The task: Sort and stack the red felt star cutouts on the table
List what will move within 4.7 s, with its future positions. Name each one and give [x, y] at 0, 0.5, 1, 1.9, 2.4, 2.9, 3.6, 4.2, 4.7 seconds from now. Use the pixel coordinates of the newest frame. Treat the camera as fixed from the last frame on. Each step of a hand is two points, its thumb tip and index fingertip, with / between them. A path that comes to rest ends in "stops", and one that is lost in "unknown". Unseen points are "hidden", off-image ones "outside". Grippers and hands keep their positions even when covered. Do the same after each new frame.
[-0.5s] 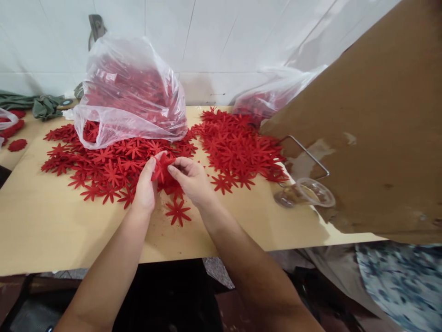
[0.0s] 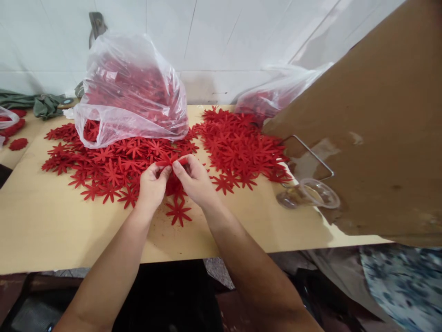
red felt star cutout: [168, 163] [176, 166] [187, 167] [288, 147] [287, 127] [272, 142] hidden hidden hidden
red felt star cutout: [175, 162] [212, 148] hidden hidden hidden hidden hidden hidden hidden
red felt star cutout: hidden hidden hidden hidden hidden hidden hidden [200, 171] [263, 139]
left hand: [171, 166]/[172, 169] [176, 168]/[175, 171] [188, 173]/[183, 180] [186, 172]/[182, 176] [181, 170]/[177, 171] [180, 171]/[178, 168] [177, 172]/[178, 168] stops
right hand: [172, 163]/[175, 166] [208, 143]/[204, 151] [194, 173]/[196, 167] [286, 129]/[280, 150] [282, 139]/[286, 142] [267, 143]/[272, 142] [249, 140]/[254, 139] [204, 168]/[203, 170] [257, 142]/[272, 128]

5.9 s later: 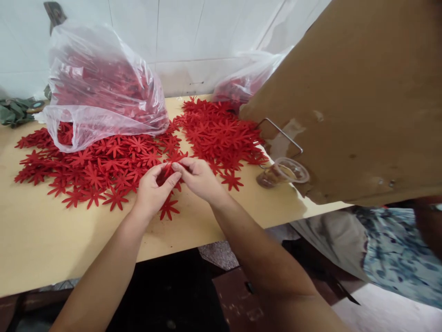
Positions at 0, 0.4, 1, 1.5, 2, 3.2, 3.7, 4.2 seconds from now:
red felt star cutout: [173, 167] [173, 165] [185, 161] [172, 169] [244, 129] hidden hidden hidden
red felt star cutout: hidden hidden hidden hidden hidden [190, 151] [178, 160] [172, 160]
left hand: [177, 173]/[175, 165] [167, 175]/[170, 169] [171, 176]/[172, 166] [168, 171]/[169, 168] [166, 172]/[169, 170] [170, 174]/[173, 172] [175, 174]/[170, 163] [168, 170]/[165, 168]
right hand: [170, 164]/[179, 177] [171, 166]/[174, 169] [196, 153]/[203, 162] [175, 173]/[177, 177] [230, 131]/[244, 118] [193, 149]/[191, 148] [175, 155]/[187, 172] [168, 164]/[169, 165]

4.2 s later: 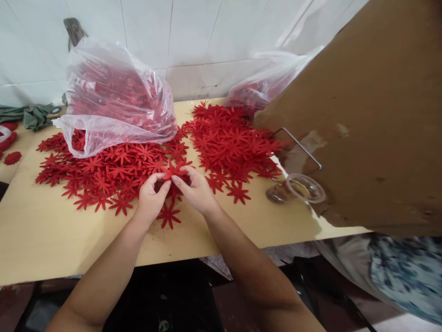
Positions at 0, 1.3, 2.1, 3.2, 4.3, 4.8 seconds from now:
red felt star cutout: [175, 172] [184, 179] [183, 179] [183, 187] [173, 186] [178, 193]
left hand: [172, 182]/[169, 178] [171, 181]/[168, 188] [177, 188]/[174, 186] [182, 189]/[181, 183] [157, 176]/[153, 178] [179, 189]/[178, 187]
right hand: [171, 176]/[173, 176] [190, 181]/[188, 177] [184, 181]/[185, 179] [184, 185]/[181, 196] [180, 190]/[183, 199] [170, 199]/[173, 196]

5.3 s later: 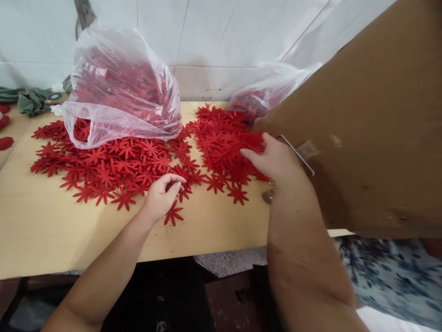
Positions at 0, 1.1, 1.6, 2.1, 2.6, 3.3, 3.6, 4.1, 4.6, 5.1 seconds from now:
thin stack of red felt stars: hidden [180, 167] [176, 174] [173, 174] [166, 172] [166, 171] [167, 171] [161, 166] stops
red felt star cutout: hidden hidden hidden hidden [189, 171] [258, 145] [264, 142] hidden hidden hidden
left hand: [180, 184]/[185, 181] [175, 176]/[174, 167] [179, 177]/[174, 167] [175, 175]/[173, 169] [174, 174]/[170, 170] [173, 174]/[169, 170] [174, 174]/[170, 170] [168, 169]/[167, 169] [164, 169]/[162, 168] [166, 170]/[162, 169]
right hand: [242, 149]/[252, 138] [189, 168]/[192, 169] [182, 181]/[185, 173] [180, 180]/[181, 173] [195, 166]/[196, 175] [241, 139]/[243, 150] [248, 137]/[257, 131] [179, 207]/[180, 204] [198, 187]/[196, 188] [213, 172]/[218, 153]

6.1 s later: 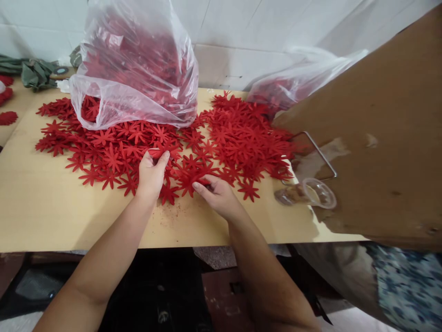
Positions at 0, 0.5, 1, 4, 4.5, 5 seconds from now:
red felt star cutout: [191, 177] [187, 177] [188, 171] [303, 109] [292, 120] [284, 126]
right hand: [193, 183]/[196, 190] [188, 180]/[189, 181] [187, 174]/[188, 173] [286, 119]/[282, 130] [271, 130]/[279, 125] [288, 116]/[283, 130]

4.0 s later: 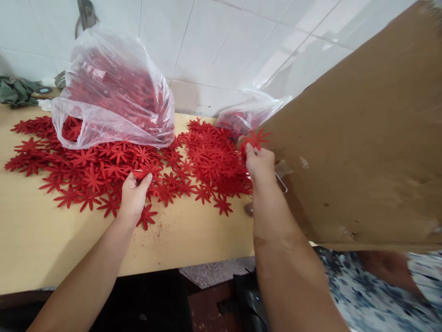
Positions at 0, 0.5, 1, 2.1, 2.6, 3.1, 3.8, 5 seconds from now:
thin stack of red felt stars: [146, 172] [146, 172] [146, 173] [147, 174] [147, 174] [150, 174] [160, 174] [164, 185]
red felt star cutout: [256, 139] [250, 147] [245, 151] [245, 146] [237, 146] hidden hidden hidden
left hand: [153, 175]/[149, 174] [154, 175]/[150, 173] [154, 176]/[150, 173] [156, 176]/[152, 174] [156, 176]/[152, 174] [158, 178]/[155, 175] [164, 179]/[168, 183] [168, 188]/[170, 182]
right hand: [246, 146]/[244, 154] [236, 154]/[241, 150] [247, 144]/[245, 155] [241, 148]/[242, 152] [240, 149]/[248, 151] unknown

